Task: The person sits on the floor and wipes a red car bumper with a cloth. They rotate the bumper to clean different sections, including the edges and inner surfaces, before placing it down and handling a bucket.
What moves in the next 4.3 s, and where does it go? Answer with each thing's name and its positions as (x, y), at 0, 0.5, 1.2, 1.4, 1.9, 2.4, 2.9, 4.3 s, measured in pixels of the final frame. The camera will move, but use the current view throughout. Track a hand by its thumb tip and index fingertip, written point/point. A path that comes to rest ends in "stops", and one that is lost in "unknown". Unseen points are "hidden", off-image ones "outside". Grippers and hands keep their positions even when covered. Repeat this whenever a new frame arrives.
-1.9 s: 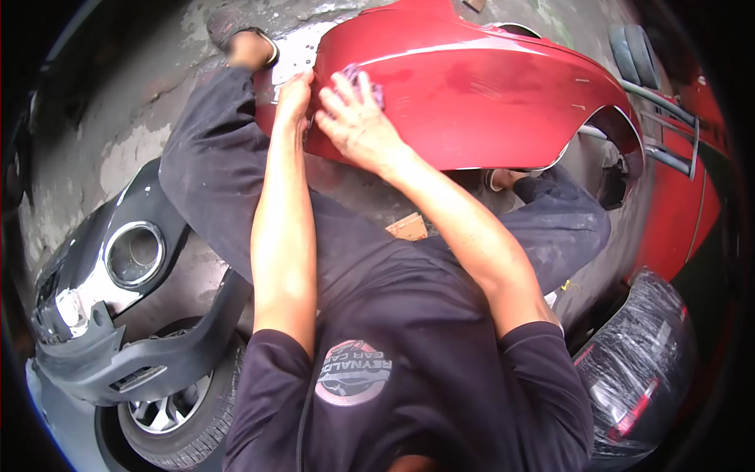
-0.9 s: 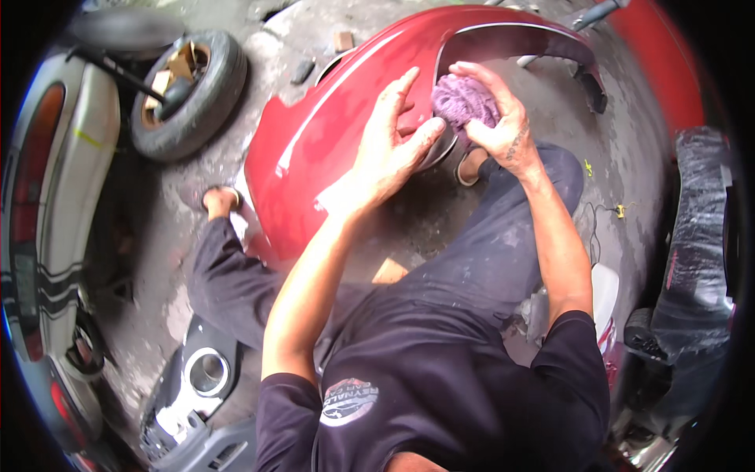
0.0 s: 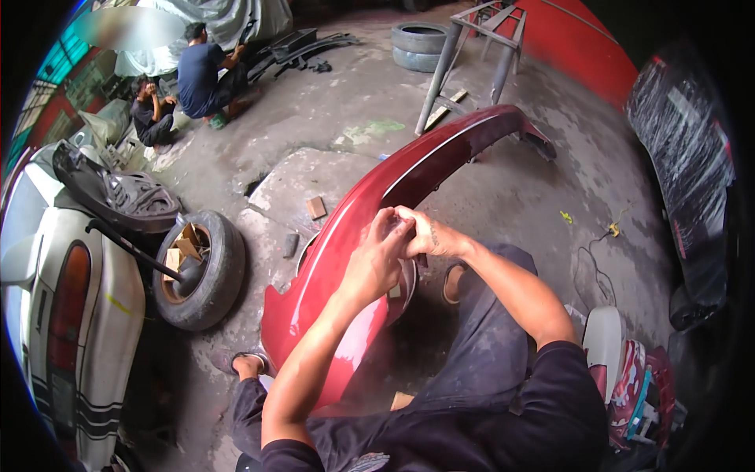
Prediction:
purple cloth: (399, 227) (417, 249) hidden hidden hidden (384, 273) hidden hidden
left hand: (391, 259)/(408, 222) (403, 245)/(404, 226) (388, 235)/(386, 228) (386, 240)/(379, 232) (384, 256)/(375, 262) (350, 294)/(378, 267) (366, 306)/(374, 292) (357, 316)/(350, 313)
right hand: (407, 254)/(385, 223) (409, 255)/(393, 241) (391, 257)/(387, 242) (385, 244)/(384, 237) (382, 244)/(379, 238) (383, 287)/(369, 285) (375, 333)/(381, 321) (356, 294)/(334, 279)

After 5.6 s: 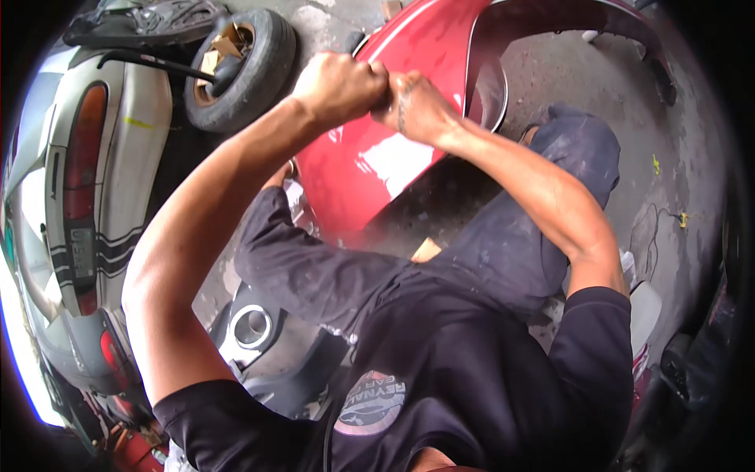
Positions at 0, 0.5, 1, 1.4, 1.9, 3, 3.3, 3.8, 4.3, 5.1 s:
purple cloth: hidden (374, 107) (379, 122) (349, 115) (337, 143) (369, 85) (455, 29) outside (455, 12) (481, 34)
red car bumper panel: (427, 59) (427, 59) (427, 59) (427, 59) (427, 59) (427, 59) (426, 93) (424, 100) (415, 108) (405, 94)
left hand: (367, 86)/(359, 81) (373, 121)/(360, 124) (368, 126)/(372, 128) (350, 128)/(333, 104) (309, 133)/(311, 126) (317, 126)/(321, 110) (281, 161)/(285, 162) (295, 183)/(309, 180) (293, 181)/(307, 175) (292, 179)/(305, 174)
right hand: (378, 103)/(389, 100) (384, 108)/(386, 96) (391, 123)/(376, 105) (382, 105)/(365, 91) (353, 139)/(356, 125) (418, 28)/(385, 24) (459, 20)/(450, 9) outside (423, 26)/(424, 4) (462, 29)/(490, 23)

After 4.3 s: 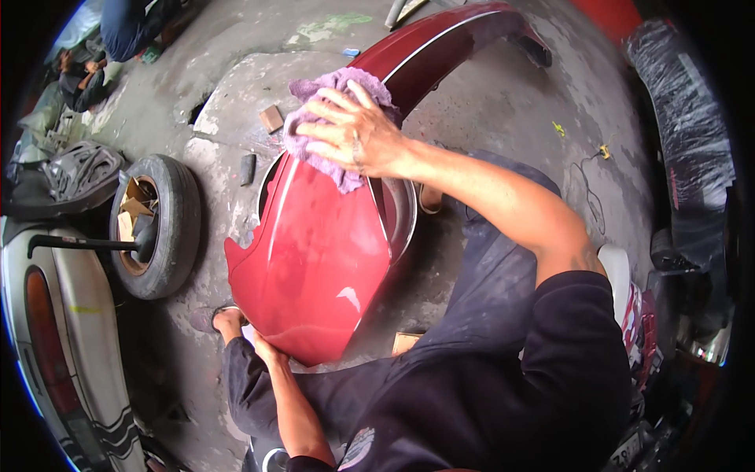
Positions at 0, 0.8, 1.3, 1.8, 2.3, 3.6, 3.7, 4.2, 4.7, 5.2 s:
purple cloth: (339, 124) (369, 131) (462, 33) (412, 83) (471, 55) (418, 56) (423, 61) (466, 42) (472, 49) (430, 38)
red car bumper panel: (330, 212) (316, 202) (321, 189) (314, 191) (316, 189) (302, 196) (301, 194) (320, 197) (327, 199) (320, 202)
right hand: (314, 154)/(306, 126) (350, 136)/(373, 113) (460, 18)/(472, 22) (403, 90)/(403, 81) (472, 43)/(477, 36) (434, 44)/(431, 35) (432, 45)/(428, 36) (452, 32)/(456, 30) (455, 29)/(463, 28) (416, 57)/(418, 43)

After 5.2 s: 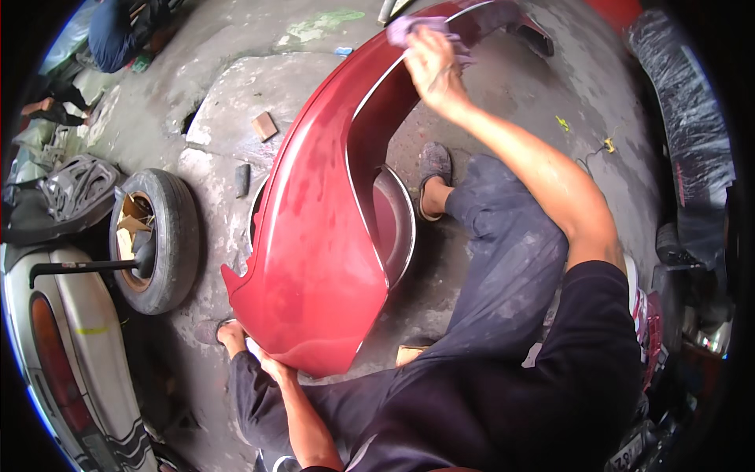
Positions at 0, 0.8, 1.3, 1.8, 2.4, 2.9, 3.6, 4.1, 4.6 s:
purple cloth: (425, 35) (335, 139) (378, 86) (395, 288) (288, 227) (347, 52) (330, 76) (256, 249) (240, 262)
red car bumper panel: (319, 210) (344, 235) (319, 209) (334, 211) (347, 253) (360, 224) (357, 239) (342, 266) (334, 264)
left hand: (257, 346)/(262, 334) (259, 345)/(266, 334) (253, 338)/(260, 327) (258, 331)/(267, 324) (263, 335)/(272, 335) (266, 333)/(276, 334) (270, 330)/(278, 332) (267, 330)/(275, 327) (269, 329)/(276, 325)
right hand: (409, 57)/(411, 41) (304, 178)/(294, 147) (363, 83)/(394, 56) (425, 284)/(404, 271) (281, 262)/(263, 238) (355, 72)/(345, 60) (334, 83)/(338, 73) (257, 290)/(243, 266) (261, 282)/(247, 264)

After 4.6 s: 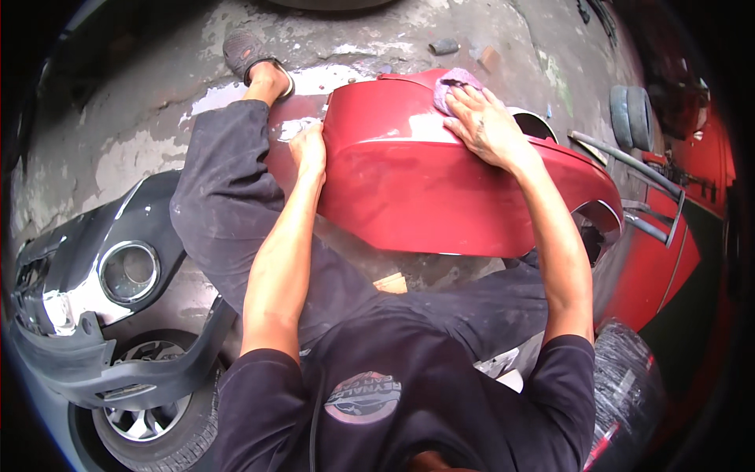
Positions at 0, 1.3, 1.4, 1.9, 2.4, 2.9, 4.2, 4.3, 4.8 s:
purple cloth: (455, 91) (363, 166) (417, 184) (374, 194) (539, 228) (498, 234) (471, 220) (441, 214) (444, 214)
red car bumper panel: (448, 177) (472, 174) (473, 168) (473, 173) (465, 182) (457, 177) (445, 181) stops
left hand: (320, 126)/(322, 130) (302, 114)/(314, 128) (309, 116)/(318, 128) (326, 115)/(327, 125) (326, 115)/(327, 126) (327, 116)/(325, 119) (332, 111)/(336, 120) stops
right hand: (444, 119)/(445, 95) (351, 216)/(342, 192) (412, 224)/(406, 201) (358, 246)/(354, 220) (551, 261)/(541, 239) (506, 258)/(498, 241) (453, 253)/(444, 233) (425, 250)/(416, 231) (425, 243)/(416, 227)

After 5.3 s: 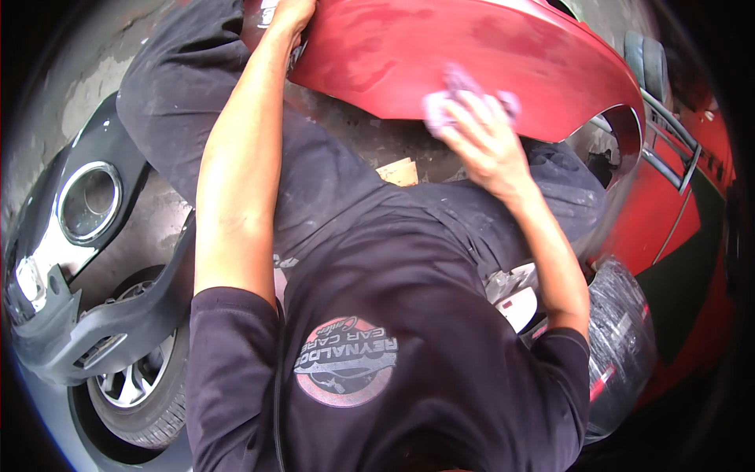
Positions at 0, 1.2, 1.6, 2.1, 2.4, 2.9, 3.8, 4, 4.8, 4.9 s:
purple cloth: (465, 103) (536, 124) (365, 59) outside (327, 4) outside outside outside outside outside
red car bumper panel: (454, 57) (462, 59) (459, 37) (457, 36) (466, 27) (486, 48) (466, 35) (465, 36) (461, 50) (457, 46)
left hand: outside outside/(315, 3) outside/(310, 8) (267, 1)/(314, 7) outside/(312, 8) outside/(307, 9) outside/(315, 10) outside/(314, 8) outside outside/(317, 2)
right hand: (463, 146)/(449, 124) (542, 152)/(537, 131) (371, 94)/(354, 68) outside outside (299, 49)/(301, 42) (325, 6)/outside outside outside outside

